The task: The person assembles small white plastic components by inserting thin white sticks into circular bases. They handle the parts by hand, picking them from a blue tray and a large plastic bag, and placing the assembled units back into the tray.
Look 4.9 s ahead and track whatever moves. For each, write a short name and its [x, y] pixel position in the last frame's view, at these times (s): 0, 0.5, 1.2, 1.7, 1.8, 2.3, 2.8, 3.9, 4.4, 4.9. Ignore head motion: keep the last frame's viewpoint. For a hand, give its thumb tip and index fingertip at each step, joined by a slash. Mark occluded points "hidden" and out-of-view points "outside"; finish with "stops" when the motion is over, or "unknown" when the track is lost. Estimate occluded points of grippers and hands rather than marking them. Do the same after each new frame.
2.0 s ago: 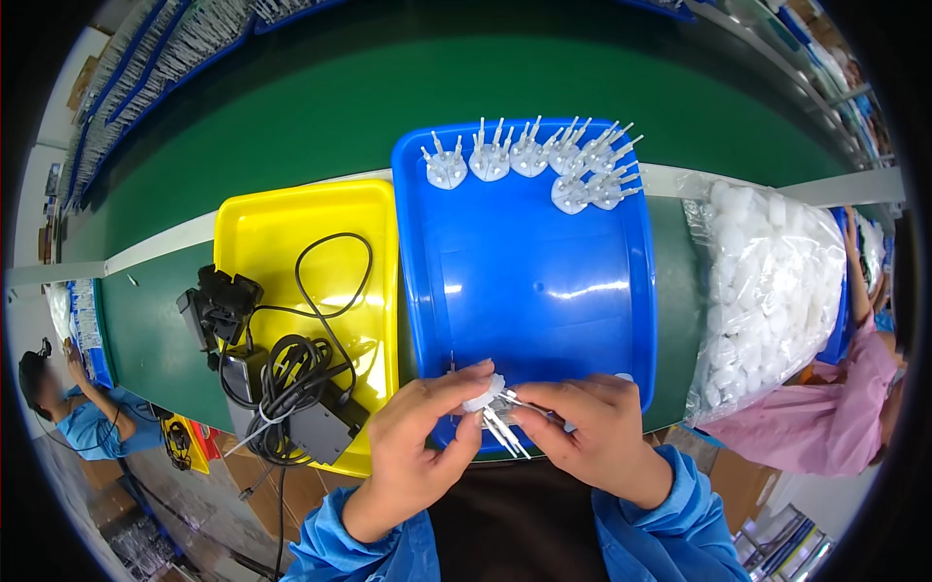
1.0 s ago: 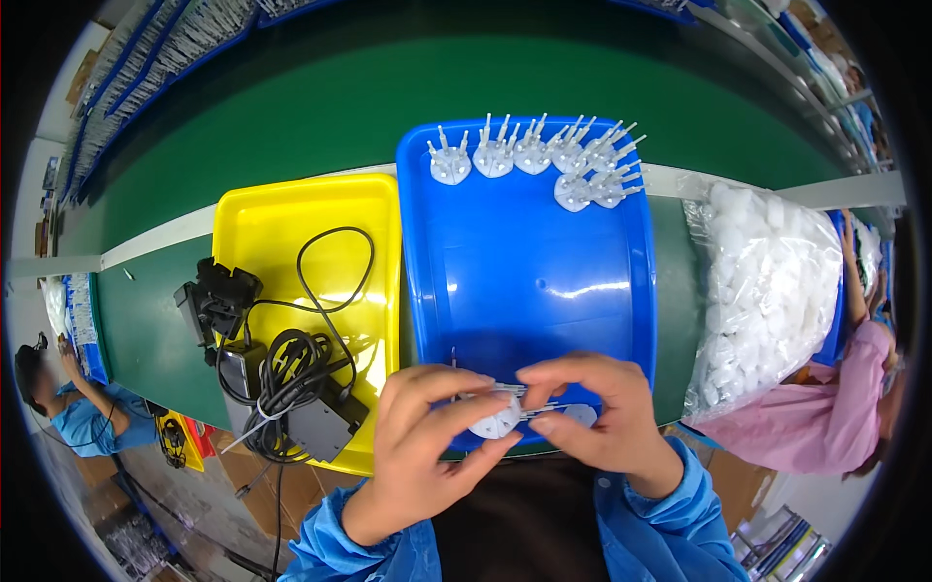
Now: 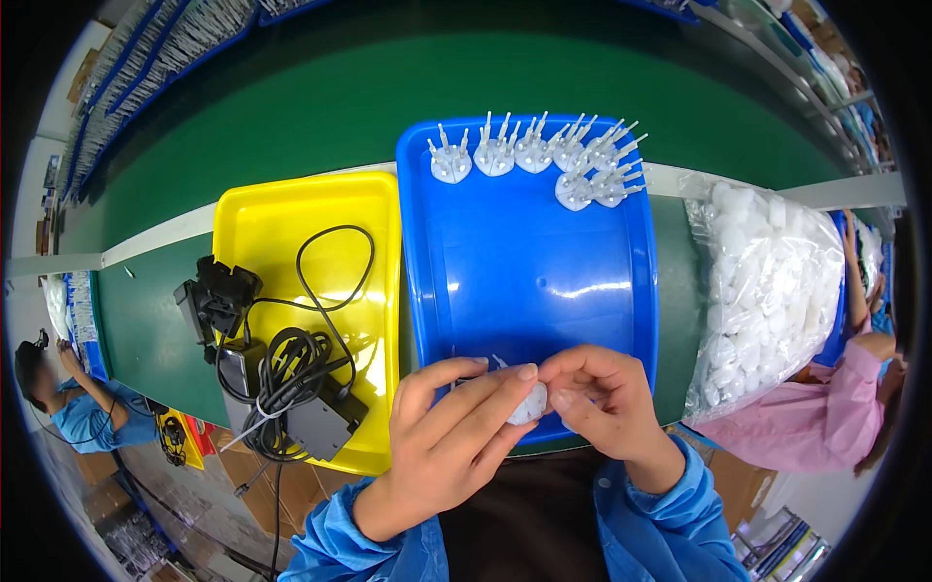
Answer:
white round plastic base with sticks: [527, 403] [539, 352] [535, 189] stops
white round plastic base: [578, 418] [578, 418] [578, 418] [578, 418] [578, 418] [409, 389] [459, 381] [488, 389] [501, 401] [493, 412]
thin white stick: hidden hidden hidden hidden hidden hidden [540, 405] [541, 408] [542, 406] [526, 422]
left hand: [522, 421]/[527, 375] [505, 366]/[525, 322] [453, 403]/[466, 373] [500, 428]/[519, 386] [527, 435]/[548, 395] [414, 395]/[412, 361] [453, 397]/[465, 379] [488, 404]/[493, 365] [488, 407]/[502, 375] [488, 414]/[487, 408]
right hand: [542, 402]/[540, 381] [557, 357]/[558, 343] [555, 291]/[566, 270] [615, 399]/[605, 379] [626, 399]/[616, 380] [546, 368]/[547, 359] [530, 400]/[529, 397] [545, 416]/[530, 397] [524, 412]/[533, 398] [522, 419]/[529, 393]

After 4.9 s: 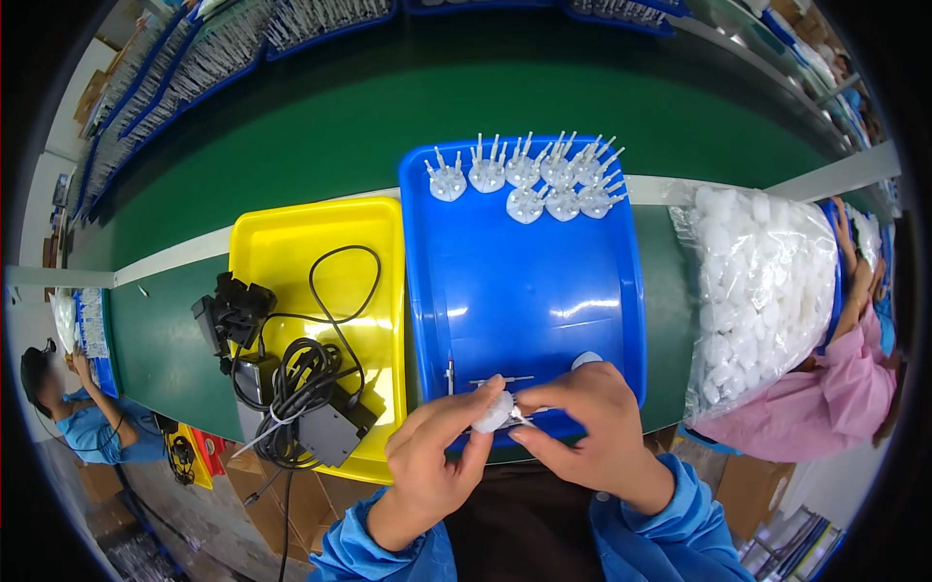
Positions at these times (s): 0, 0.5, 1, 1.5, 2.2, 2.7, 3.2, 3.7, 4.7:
white round plastic base: [494, 412] [519, 424] [448, 432] [489, 400] [496, 401] [490, 411] [517, 415] [513, 424] [487, 399]
thin white stick: [526, 420] [498, 436] [471, 449] [527, 444] hidden hidden hidden hidden hidden
thin white stick: hidden hidden hidden [538, 407] [518, 397] [521, 408] hidden hidden hidden
left hand: [490, 416]/[488, 408] [513, 433]/[506, 429] [446, 436]/[438, 438] [490, 414]/[483, 379] [480, 407]/[495, 378] [507, 430]/[489, 381] [519, 431]/[521, 391] [512, 438]/[510, 410] [485, 413]/[487, 374]
right hand: [522, 418]/[526, 392] [529, 419]/[520, 392] [517, 399]/[506, 379] [524, 414]/[522, 399] [515, 410]/[526, 397] [513, 415]/[518, 388] [525, 423]/[526, 386] [522, 446]/[522, 405] [529, 410]/[532, 393]

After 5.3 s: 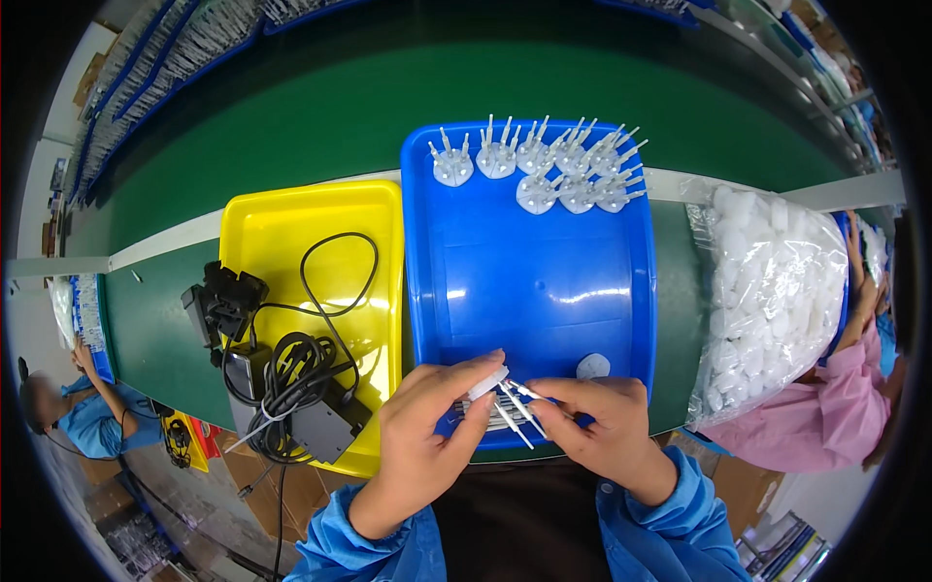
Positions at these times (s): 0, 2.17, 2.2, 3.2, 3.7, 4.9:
white round plastic base: [488, 383] [530, 433] [532, 440] [483, 408] [497, 402] [523, 426]
left hand: [481, 397]/[492, 360] [532, 449]/[536, 409] [532, 458]/[535, 418] [476, 419]/[488, 385] [490, 420]/[500, 383] [520, 442]/[523, 406]
right hand: [531, 408]/[533, 386] [540, 432]/[543, 412] [547, 434]/[549, 414] [524, 426]/[522, 413] [520, 420]/[528, 406] [540, 427]/[538, 399]

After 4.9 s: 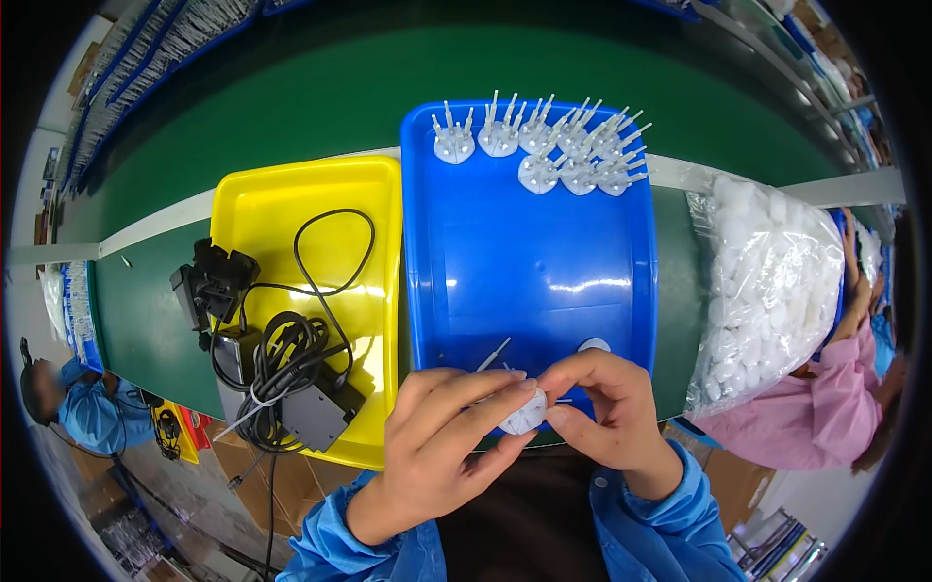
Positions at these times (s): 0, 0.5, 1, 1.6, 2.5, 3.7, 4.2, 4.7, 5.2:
white round plastic base: [524, 412] [492, 433] [448, 404] [499, 385] [503, 399] [536, 386] [531, 359] [529, 356] [496, 173]
thin white stick: hidden hidden [535, 376] [539, 399] [522, 393] hidden hidden hidden hidden
left hand: [520, 428]/[525, 390] [494, 451]/[495, 410] [438, 417]/[463, 370] [483, 406]/[497, 371] [498, 421]/[500, 379] [512, 401]/[526, 349] [503, 375]/[513, 349] [499, 374]/[512, 339] [505, 445]/[519, 417]
right hand: [541, 413]/[539, 383] [536, 415]/[536, 395] [544, 384]/[543, 374] [538, 410]/[535, 390] [525, 410]/[533, 386] [540, 393]/[543, 371] [548, 364]/[549, 349] [552, 349]/[554, 339] [527, 258]/[526, 231]

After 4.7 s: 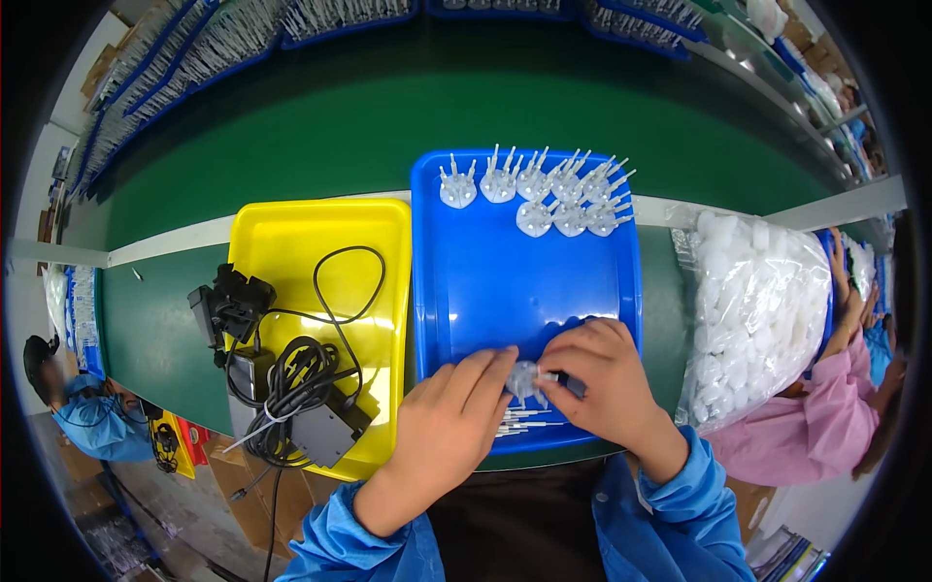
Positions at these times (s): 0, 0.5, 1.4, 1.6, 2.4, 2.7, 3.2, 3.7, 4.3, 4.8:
white round plastic base: [523, 380] [496, 217] stops
white round plastic base: [579, 386] [579, 386] [579, 386] [579, 386] [579, 386] [542, 398] [471, 416] [491, 403] [511, 406] [510, 411]
thin white stick: hidden hidden hidden hidden [614, 391] [620, 389] [527, 402] [529, 419] [532, 404] [542, 419]
left hand: [496, 397]/[507, 365] [501, 463]/[514, 437] [483, 423]/[491, 368] [480, 422]/[484, 369] [559, 420]/[578, 387] [552, 429]/[579, 404] [462, 424]/[483, 377] [493, 421]/[491, 382] [493, 418]/[511, 386] [518, 438]/[502, 384]
right hand: [545, 375]/[546, 366] [522, 293]/[521, 268] [546, 409]/[545, 391] [510, 403]/[511, 397] [619, 382]/[635, 368] [625, 381]/[641, 365] [527, 423]/[529, 409] [529, 428]/[528, 408] [526, 413]/[541, 400] [522, 425]/[529, 397]

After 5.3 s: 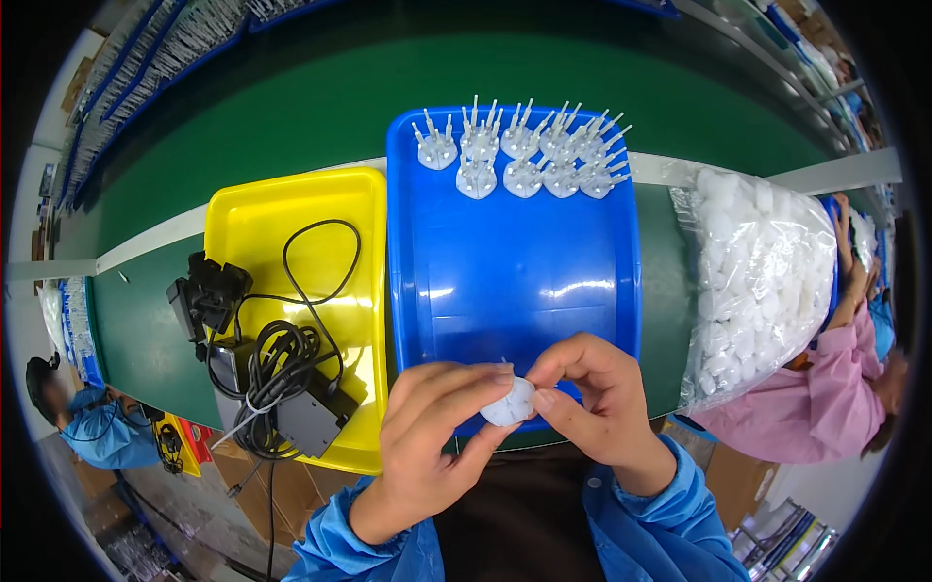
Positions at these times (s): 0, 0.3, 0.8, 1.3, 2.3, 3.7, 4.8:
white round plastic base: [510, 402] [498, 402] [460, 403] [479, 384] [486, 385] [513, 414] [469, 394]
thin white stick: [506, 379] [487, 366] [491, 447] [513, 424] hidden hidden hidden
thin white stick: hidden hidden [538, 411] [527, 401] [506, 377] hidden hidden
left hand: [507, 416]/[502, 383] [499, 421]/[483, 388] [473, 415]/[451, 387] [479, 401]/[483, 361] [477, 399]/[486, 364] [511, 431]/[522, 399] [464, 408]/[468, 369]
right hand: [526, 402]/[526, 374] [523, 409]/[527, 385] [530, 411]/[535, 399] [524, 411]/[525, 393] [507, 388]/[519, 375] [521, 429]/[525, 391] [515, 419]/[522, 407]

